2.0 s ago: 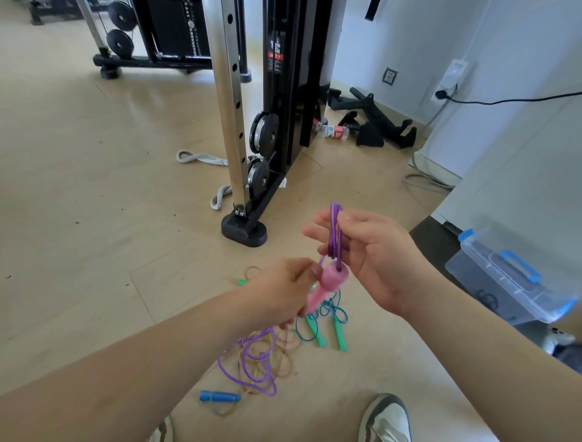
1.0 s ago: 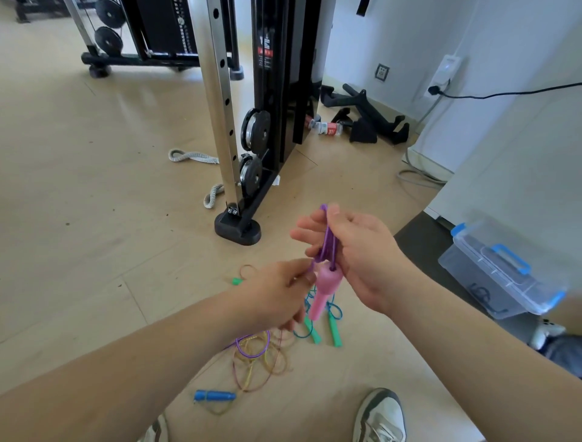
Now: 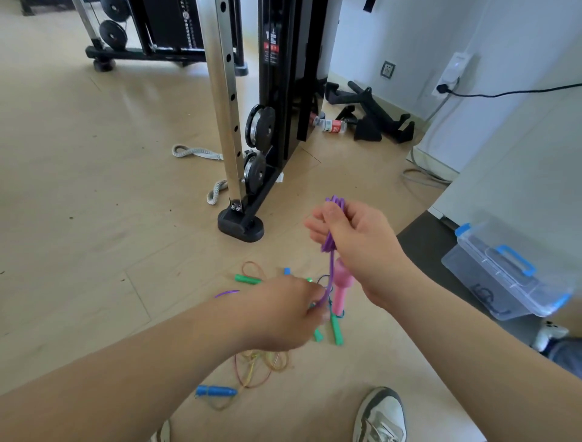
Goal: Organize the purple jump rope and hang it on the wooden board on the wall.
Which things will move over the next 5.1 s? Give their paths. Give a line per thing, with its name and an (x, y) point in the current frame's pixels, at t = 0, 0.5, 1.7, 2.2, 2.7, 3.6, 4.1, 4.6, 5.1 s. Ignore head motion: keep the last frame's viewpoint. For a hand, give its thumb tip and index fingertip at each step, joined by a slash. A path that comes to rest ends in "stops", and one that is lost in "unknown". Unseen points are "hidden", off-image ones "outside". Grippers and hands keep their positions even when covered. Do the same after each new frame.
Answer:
purple jump rope with pink handles: (331, 239) (318, 250) (331, 239) (326, 238) (342, 230) (343, 243) (331, 223) (328, 256) (335, 215)
left hand: (327, 303)/(310, 315) (298, 221)/(288, 235) (298, 237)/(296, 271) (312, 225)/(308, 232) (308, 281)/(303, 291) (298, 265)/(302, 273) (328, 276)/(324, 282) (285, 225)/(290, 254) (327, 286)/(324, 288)
right hand: (327, 209)/(315, 219) (319, 228)/(304, 257) (333, 210)/(303, 224) (328, 231)/(327, 252) (340, 194)/(315, 216) (340, 210)/(309, 237) (327, 230)/(337, 255) (321, 217)/(287, 252) (326, 217)/(335, 245)

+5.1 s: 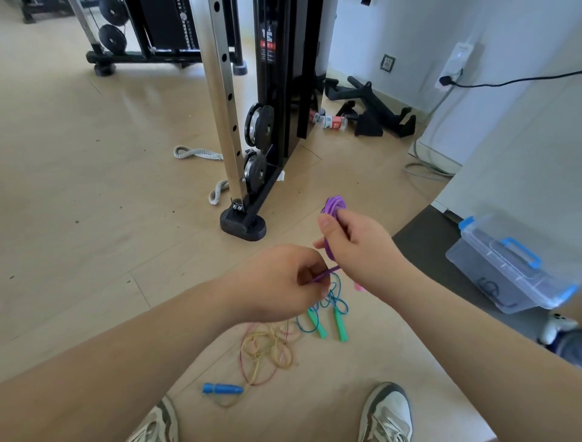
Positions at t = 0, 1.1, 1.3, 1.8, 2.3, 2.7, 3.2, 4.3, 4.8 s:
purple jump rope with pink handles: (333, 211) (317, 278) (315, 283) (308, 280) (314, 271) (314, 275) (324, 273) (325, 255) (324, 239)
left hand: (326, 283)/(324, 284) (305, 280)/(323, 219) (300, 272)/(313, 227) (297, 261)/(301, 227) (302, 281)/(310, 265) (305, 281)/(308, 260) (279, 257)/(296, 239) (299, 231)/(291, 235) (332, 253)/(332, 248)
right hand: (323, 214)/(333, 242) (301, 244)/(298, 268) (299, 237)/(296, 267) (299, 257)/(298, 254) (314, 281)/(318, 276) (310, 283)/(308, 277) (329, 251)/(317, 248) (333, 236)/(335, 220) (334, 227)/(346, 176)

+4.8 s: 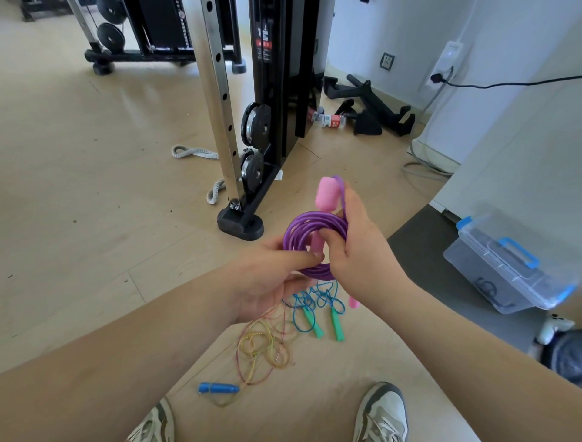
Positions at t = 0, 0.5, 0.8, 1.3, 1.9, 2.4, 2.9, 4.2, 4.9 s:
purple jump rope with pink handles: (315, 241) (310, 240) (316, 238) (305, 243) (307, 247) (309, 259) (308, 264) (320, 269) (299, 268)
left hand: (322, 254)/(324, 249) (303, 271)/(310, 242) (309, 265)/(322, 242) (298, 268)/(298, 207) (311, 270)/(312, 231) (307, 294)/(307, 245) (289, 273)/(288, 248) (283, 275)/(316, 247) (290, 268)/(307, 252)
right hand: (325, 229)/(337, 177) (317, 229)/(329, 192) (328, 223)/(327, 200) (316, 237)/(307, 226) (313, 239)/(310, 228) (314, 245)/(309, 231) (311, 244)/(315, 243) (321, 256)/(313, 249) (305, 257)/(310, 245)

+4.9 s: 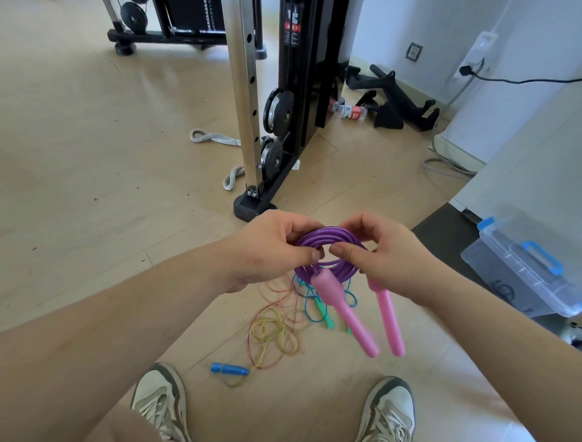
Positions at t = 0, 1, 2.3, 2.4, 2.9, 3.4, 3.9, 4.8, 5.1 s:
purple jump rope with pink handles: (326, 257) (323, 237) (349, 170) (373, 126) hidden hidden hidden outside outside
left hand: (317, 257)/(335, 241) (311, 225)/(329, 216) (336, 179)/(352, 157) (365, 138)/(372, 114) unknown
right hand: (333, 246)/(338, 235) (354, 257)/(344, 245) (354, 165)/(358, 180) (381, 119)/(382, 137) unknown

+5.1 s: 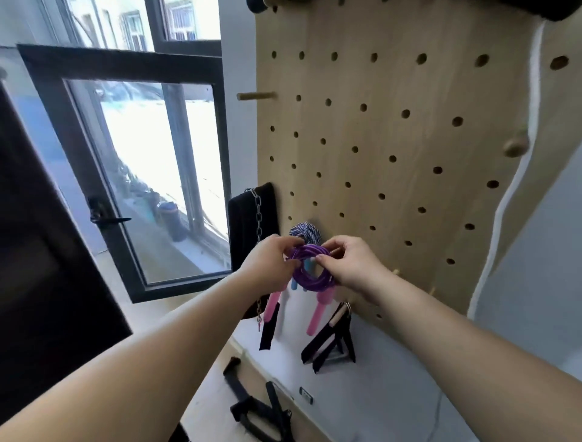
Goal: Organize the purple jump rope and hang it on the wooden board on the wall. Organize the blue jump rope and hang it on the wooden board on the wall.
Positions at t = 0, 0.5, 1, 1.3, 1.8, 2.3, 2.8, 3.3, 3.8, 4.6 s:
purple jump rope with pink handles: (312, 269) (319, 252) (324, 243) (327, 250) hidden hidden hidden hidden hidden hidden
left hand: (300, 258)/(305, 239) (305, 251)/(313, 242) (297, 251)/(307, 238) (254, 301)/(265, 289) outside unknown
right hand: (316, 256)/(317, 254) (325, 245)/(328, 245) (327, 232)/(335, 231) (266, 269)/(274, 274) outside unknown

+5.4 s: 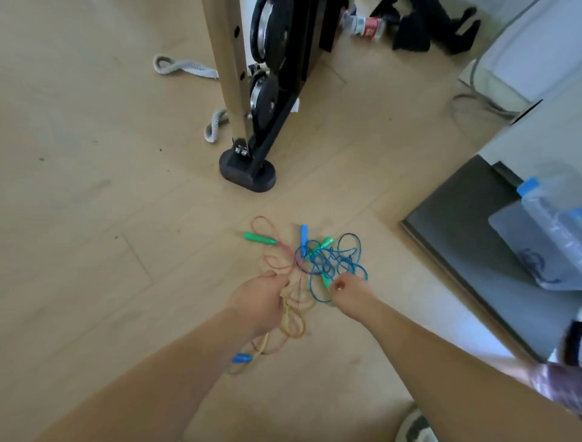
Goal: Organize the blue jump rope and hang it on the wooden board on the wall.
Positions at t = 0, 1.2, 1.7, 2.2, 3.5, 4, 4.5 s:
blue jump rope with green handles: (334, 262) (299, 272) (286, 237) (324, 212) (307, 291) (301, 291) (314, 218)
left hand: (278, 298)/(287, 284) (311, 278)/(307, 263) (291, 187)/(248, 219) (290, 252)/(283, 265) (322, 274)/(330, 278) (319, 265)/(351, 263) (276, 264)/(300, 254)
right hand: (332, 289)/(333, 292) (286, 153)/(300, 205) (433, 209)/(437, 238) (463, 180)/(499, 138) (375, 215)/(390, 262) (377, 229)/(348, 243) (460, 180)/(433, 192)

